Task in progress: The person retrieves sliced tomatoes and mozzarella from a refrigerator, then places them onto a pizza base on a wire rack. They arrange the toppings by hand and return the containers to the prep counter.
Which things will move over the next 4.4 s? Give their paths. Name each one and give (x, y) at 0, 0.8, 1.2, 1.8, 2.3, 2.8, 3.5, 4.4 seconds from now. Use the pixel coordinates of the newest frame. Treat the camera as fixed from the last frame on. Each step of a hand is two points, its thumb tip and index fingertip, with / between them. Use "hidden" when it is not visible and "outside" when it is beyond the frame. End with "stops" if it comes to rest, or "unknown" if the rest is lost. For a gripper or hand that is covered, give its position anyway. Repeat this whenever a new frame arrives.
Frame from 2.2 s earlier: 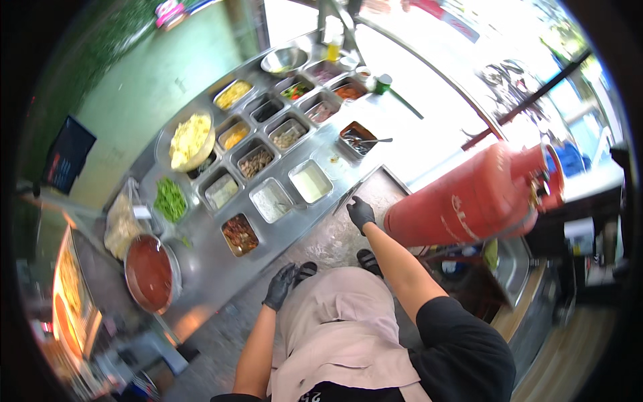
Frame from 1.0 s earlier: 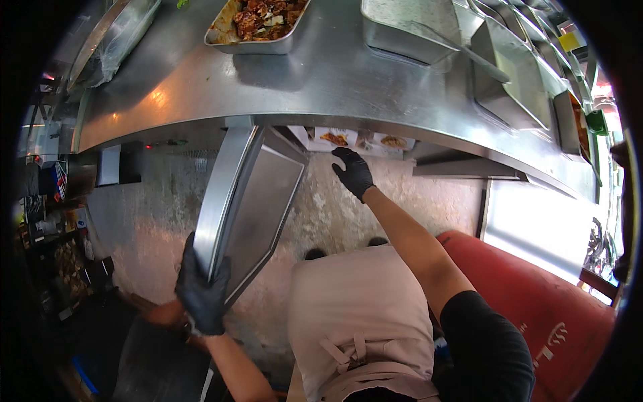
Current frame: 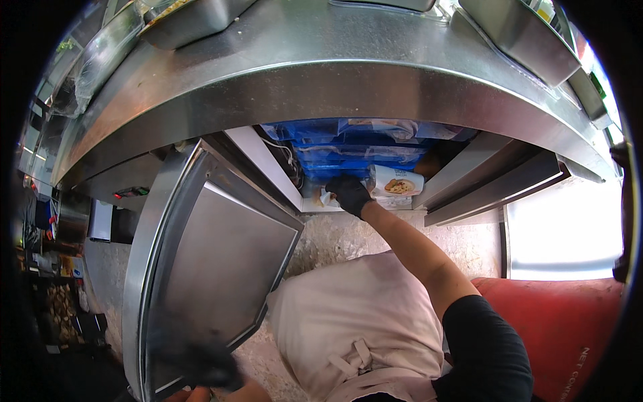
pepperoni bag: (330, 196) (344, 203) (331, 223) (338, 228) (333, 230) (329, 254) (331, 251) (367, 239)
left hand: (217, 319)/(181, 297) (318, 228)/(319, 217) (319, 232)/(320, 226) (320, 235)/(324, 230) (310, 237)/(313, 233) (319, 248)/(322, 246) (324, 246)/(326, 241) (324, 244)/(326, 242)
right hand: (335, 194)/(329, 189) (295, 179)/(297, 186) (300, 186)/(304, 187) (345, 177)/(349, 173) (344, 173)/(353, 167) (298, 177)/(302, 186) (301, 188)/(304, 185) (291, 178)/(293, 181)

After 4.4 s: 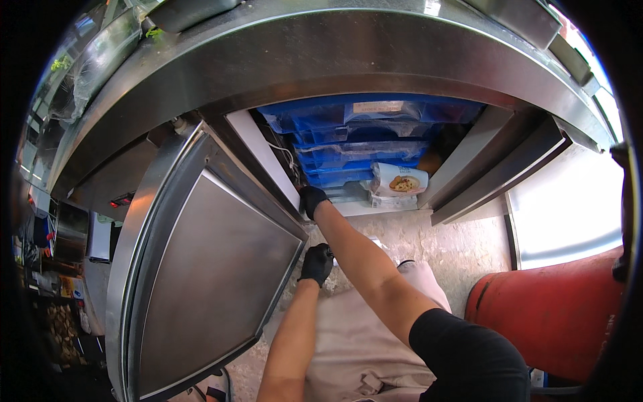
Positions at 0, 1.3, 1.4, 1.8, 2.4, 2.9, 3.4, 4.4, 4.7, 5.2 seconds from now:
pepperoni bag: (374, 244) (371, 244) (371, 245) (334, 267) hidden (80, 65) stops
left hand: (331, 252)/(332, 251) (330, 253)/(331, 248) (329, 254)/(332, 248) (310, 269)/(319, 263) unknown
right hand: (292, 188)/(294, 191) (298, 195)/(295, 192) (302, 191)/(299, 189) (302, 198)/(305, 201) (300, 194)/(299, 198) (290, 198)/(293, 201) (293, 198)/(290, 199) (335, 199)/(334, 189) (345, 185)/(341, 181) (333, 197)/(333, 189)

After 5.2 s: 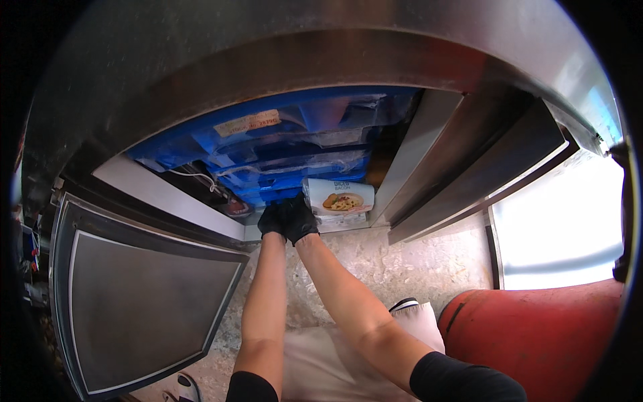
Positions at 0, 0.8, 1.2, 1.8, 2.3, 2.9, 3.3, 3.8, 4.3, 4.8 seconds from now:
left hand: (282, 197)/(281, 199) (242, 203)/(243, 206) (239, 209)/(244, 210) (243, 191)/(246, 201) (245, 198)/(244, 208) (261, 207)/(255, 210) (267, 268)/(260, 254) (270, 268)/(263, 254) (271, 268)/(268, 254) (266, 270)/(264, 255)
right hand: (278, 213)/(279, 204) (300, 200)/(294, 190) (303, 198)/(302, 187) (304, 194)/(299, 188) (302, 196)/(300, 189) (262, 217)/(264, 216) (237, 215)/(242, 224) (240, 209)/(244, 206) (237, 205)/(241, 194) (238, 204)/(241, 193)

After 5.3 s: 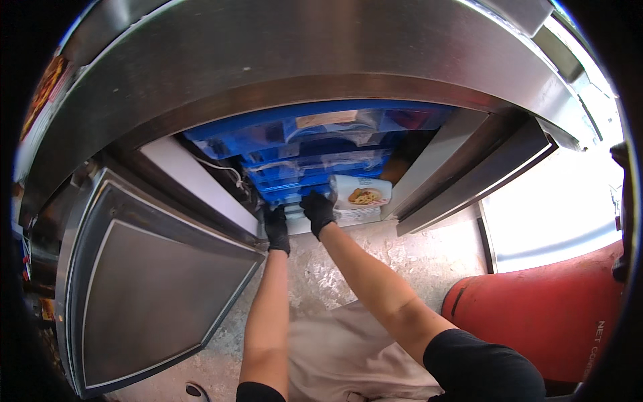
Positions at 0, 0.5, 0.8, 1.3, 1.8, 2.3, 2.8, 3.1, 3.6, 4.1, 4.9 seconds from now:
left hand: (280, 206)/(264, 197) (281, 211)/(263, 197) (275, 211)/(267, 199) (246, 201)/(251, 189) (274, 217)/(277, 210) (286, 251)/(284, 241) (281, 255)/(279, 244) (279, 255)/(278, 244) (263, 220)/(267, 213) (256, 208)/(262, 215) (260, 207)/(268, 217)
right hand: (302, 205)/(299, 198) (298, 201)/(296, 199) (303, 204)/(301, 203) (309, 198)/(306, 195) (307, 197)/(302, 195) (256, 217)/(259, 220) (258, 208)/(260, 201) (261, 211)/(266, 206) (263, 211)/(269, 211) (258, 205)/(257, 207) (254, 203)/(249, 205)

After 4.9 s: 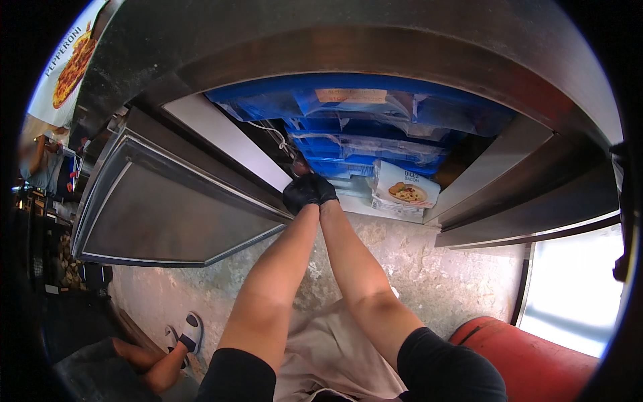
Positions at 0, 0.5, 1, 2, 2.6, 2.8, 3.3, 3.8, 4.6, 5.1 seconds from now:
pepperoni bag: (68, 68) (68, 68) (68, 68) (68, 68) (68, 68) (68, 68) (68, 68) (68, 68) (175, 289) (342, 188)
clear plastic container of tomato slices: hidden hidden hidden hidden (308, 177) (312, 187) (336, 230) (317, 289) (333, 348) (339, 257)
left hand: (307, 173)/(312, 184) (306, 177)/(309, 184) (312, 173)/(313, 180) (308, 169)/(312, 177) (323, 182)/(315, 188) (328, 201)/(318, 207) (325, 254)/(328, 251) (82, 205)/(62, 182) (129, 264)/(141, 247) (318, 178)/(321, 173)
right hand: (308, 168)/(304, 168) (309, 170)/(302, 168) (314, 172)/(310, 172) (315, 170)/(311, 171) (317, 195)/(318, 193) (323, 208)/(318, 209) (340, 228)/(335, 226) (313, 280)/(309, 271) (329, 348)/(319, 337) (333, 257)/(333, 226)

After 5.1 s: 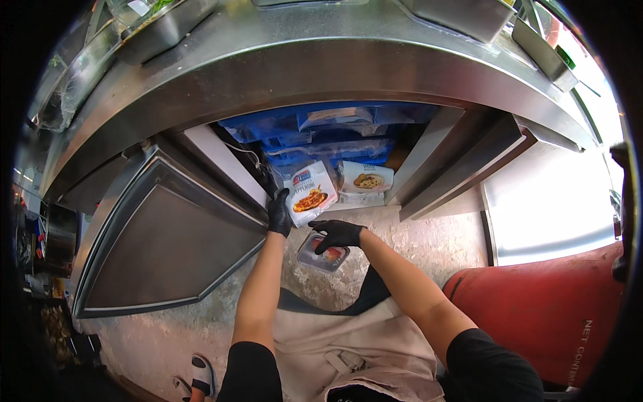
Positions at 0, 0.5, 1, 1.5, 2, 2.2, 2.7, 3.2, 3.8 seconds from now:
clear plastic container of tomato slices: (323, 252) (315, 225) (339, 235) (363, 233) (396, 262) (379, 263) (382, 258) (382, 259) (380, 264)
stainless steel fridge door: (469, 173) (469, 173) (469, 173) (470, 161) (524, 250) stops
left hand: (286, 190)/(286, 186) (293, 187)/(280, 180) (291, 259)/(278, 240) (361, 242)/(356, 235) (394, 270)/(386, 260) (383, 270)/(375, 259) (387, 269)/(379, 258) (387, 268)/(369, 257) (381, 271)/(361, 262)
right hand: (319, 253)/(310, 228) (307, 223)/(312, 211) (338, 228)/(334, 220) (427, 200)/(443, 194) (418, 292)/(424, 300) (412, 254)/(416, 250) (464, 161)/(469, 155) (449, 51)/(447, 54) (441, 39)/(442, 44)

